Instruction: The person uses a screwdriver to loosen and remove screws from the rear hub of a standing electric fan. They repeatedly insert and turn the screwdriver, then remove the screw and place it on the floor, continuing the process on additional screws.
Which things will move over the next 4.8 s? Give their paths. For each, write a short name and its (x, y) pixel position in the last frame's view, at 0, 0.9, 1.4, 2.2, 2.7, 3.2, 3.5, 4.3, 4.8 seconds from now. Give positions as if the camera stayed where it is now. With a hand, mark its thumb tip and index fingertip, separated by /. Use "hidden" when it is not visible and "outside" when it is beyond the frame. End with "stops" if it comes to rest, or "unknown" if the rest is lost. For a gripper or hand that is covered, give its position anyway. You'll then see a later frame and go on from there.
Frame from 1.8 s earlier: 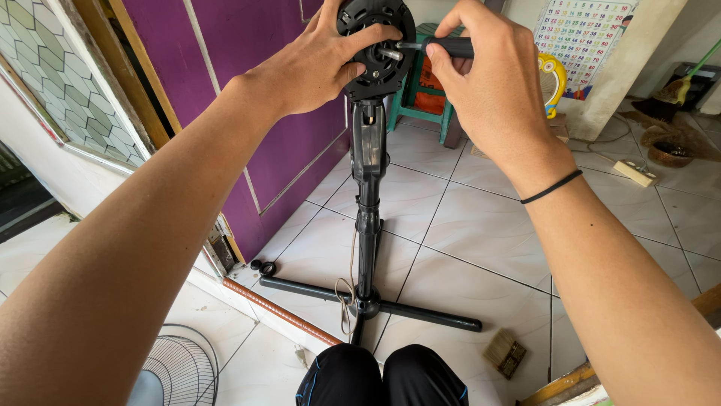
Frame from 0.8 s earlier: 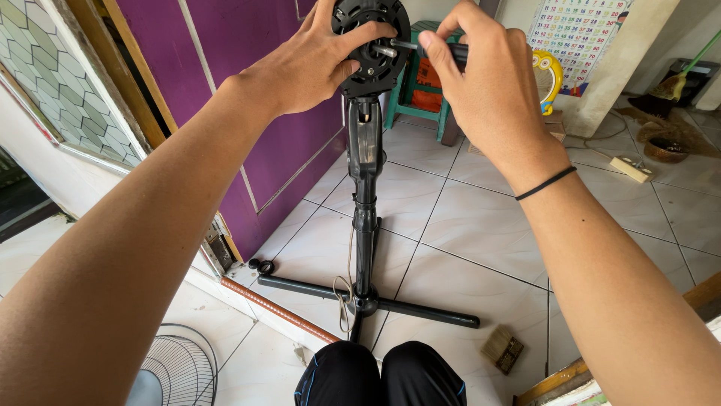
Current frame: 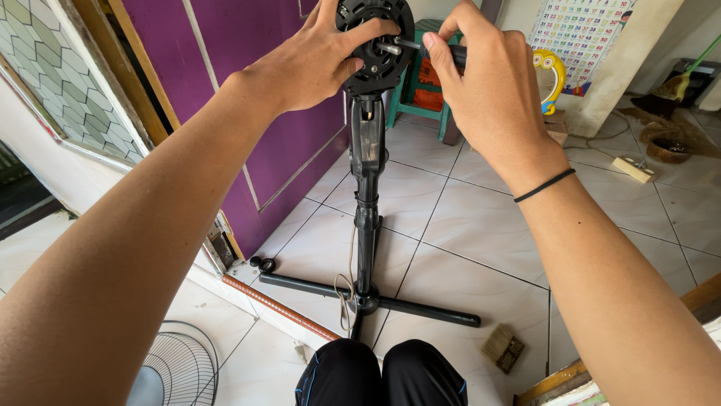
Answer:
right hand: (427, 44)/(444, 50) (430, 42)/(447, 45) (429, 37)/(443, 32) (423, 43)/(440, 41) (423, 44)/(438, 40) (424, 42)/(437, 34) (421, 42)/(436, 37) (426, 43)/(443, 40) (430, 50)/(438, 45)

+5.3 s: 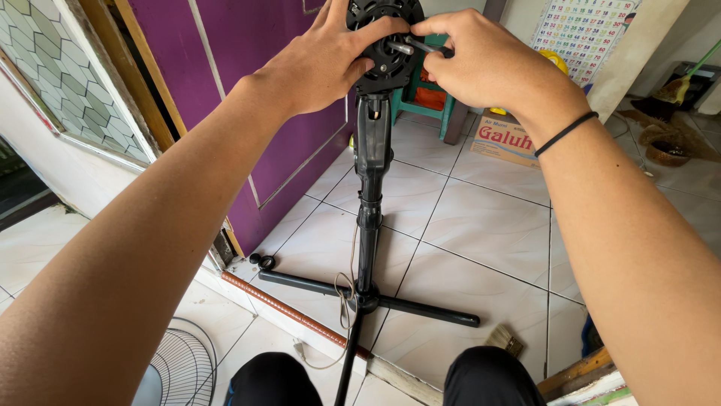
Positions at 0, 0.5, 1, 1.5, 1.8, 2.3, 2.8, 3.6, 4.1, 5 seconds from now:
black-handled screwdriver: (442, 52) (436, 55) (439, 55) (434, 57) (430, 57) (427, 68) (437, 66) (446, 68) (440, 100) (415, 164)
small metal screw: hidden hidden hidden hidden hidden hidden hidden (415, 43) (417, 56) (398, 120)
left hand: (371, 62)/(407, 28) (372, 63)/(405, 24) (371, 68)/(407, 20) (371, 68)/(408, 22) (372, 68)/(408, 21) (371, 66)/(405, 21) (371, 64)/(405, 21) (371, 65)/(391, 4) (375, 92)/(371, 15) (396, 114)/(406, 115)
right hand: (429, 61)/(415, 28) (428, 61)/(414, 44) (433, 62)/(414, 42) (434, 67)/(419, 42) (435, 70)/(420, 41) (424, 77)/(413, 36) (428, 67)/(414, 39) (437, 71)/(419, 48) (433, 98)/(423, 55) (403, 161)/(402, 118)

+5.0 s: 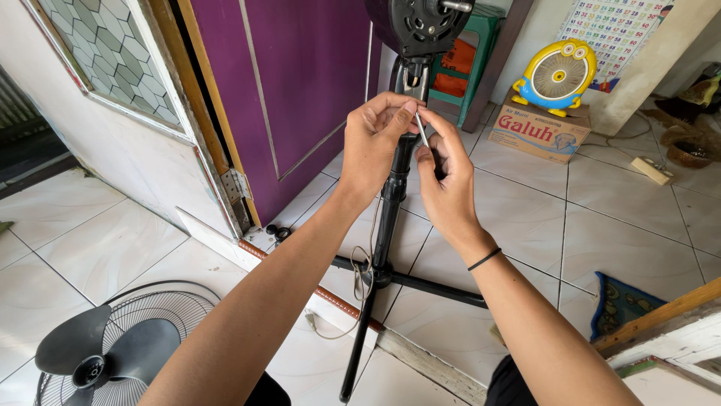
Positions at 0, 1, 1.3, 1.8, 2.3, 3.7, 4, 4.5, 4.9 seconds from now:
black-handled screwdriver: (431, 153) (435, 139) (426, 152) (422, 174) (421, 171) (431, 158) (415, 163) (413, 180) (409, 178)
small metal screw: (416, 109) (419, 92) (406, 107) (401, 140) (395, 139) (391, 131) hidden hidden hidden
left hand: (414, 103)/(424, 105) (404, 91)/(414, 76) (377, 92)/(386, 85) (376, 141)/(375, 121) (369, 170)/(368, 137) (388, 155)/(385, 120) (383, 157)/(387, 121) (377, 155)/(387, 120) (374, 149)/(385, 115)
right hand: (419, 150)/(420, 107) (424, 142)/(424, 93) (417, 153)/(410, 108) (416, 173)/(405, 139) (419, 169)/(399, 138) (430, 159)/(411, 128) (424, 175)/(405, 130) (408, 187)/(397, 134) (401, 183)/(392, 130)

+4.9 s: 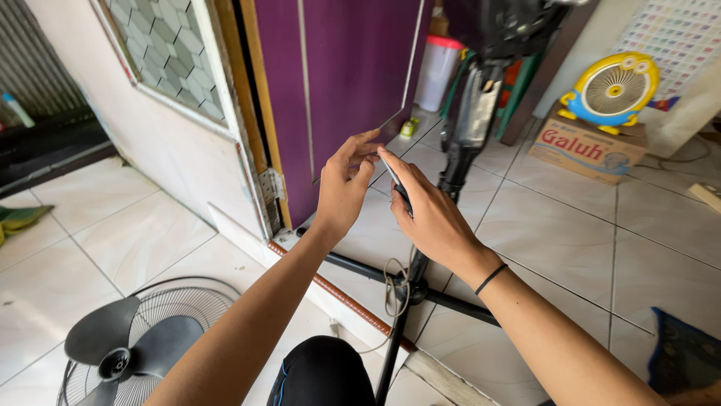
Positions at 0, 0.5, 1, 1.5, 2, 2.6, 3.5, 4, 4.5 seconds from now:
black-handled screwdriver: (401, 193) (427, 158) (451, 132) (448, 114) (455, 97) (445, 102) (434, 96) (427, 95) (436, 100)
left hand: (367, 164)/(377, 131) (371, 137)/(370, 94) (394, 120)/(383, 15) (395, 108)/(404, 7) (395, 103)/(395, 7) (393, 107)/(397, 13) (394, 104)/(403, 11) (391, 103)/(394, 4) (388, 107)/(404, 3)
right hand: (394, 197)/(385, 146) (418, 169)/(412, 131) (443, 147)/(436, 114) (437, 125)/(435, 99) (443, 106)/(447, 90) (436, 107)/(436, 99) (431, 99)/(437, 103) (430, 96)/(441, 91) (436, 82)/(458, 84)

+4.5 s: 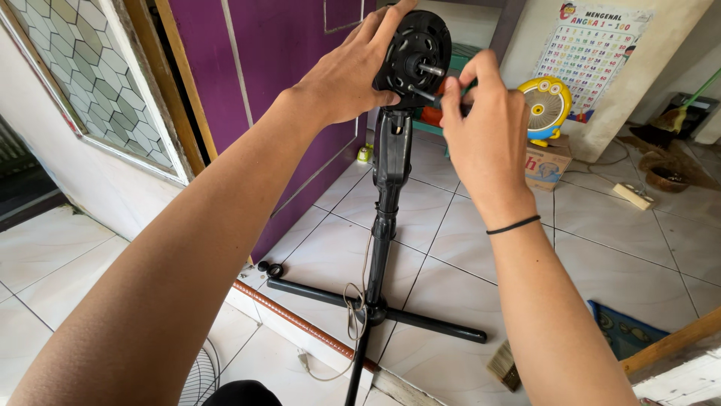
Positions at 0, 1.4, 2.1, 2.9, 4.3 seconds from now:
black-handled screwdriver: (443, 101) (465, 96) (460, 96) (455, 94) (464, 98)
small metal screw: (409, 88) (423, 80) stops
left hand: (394, 107)/(412, 3) (396, 106)/(432, 42) (394, 110)/(433, 41) (392, 111)/(431, 43) (394, 107)/(415, 70)

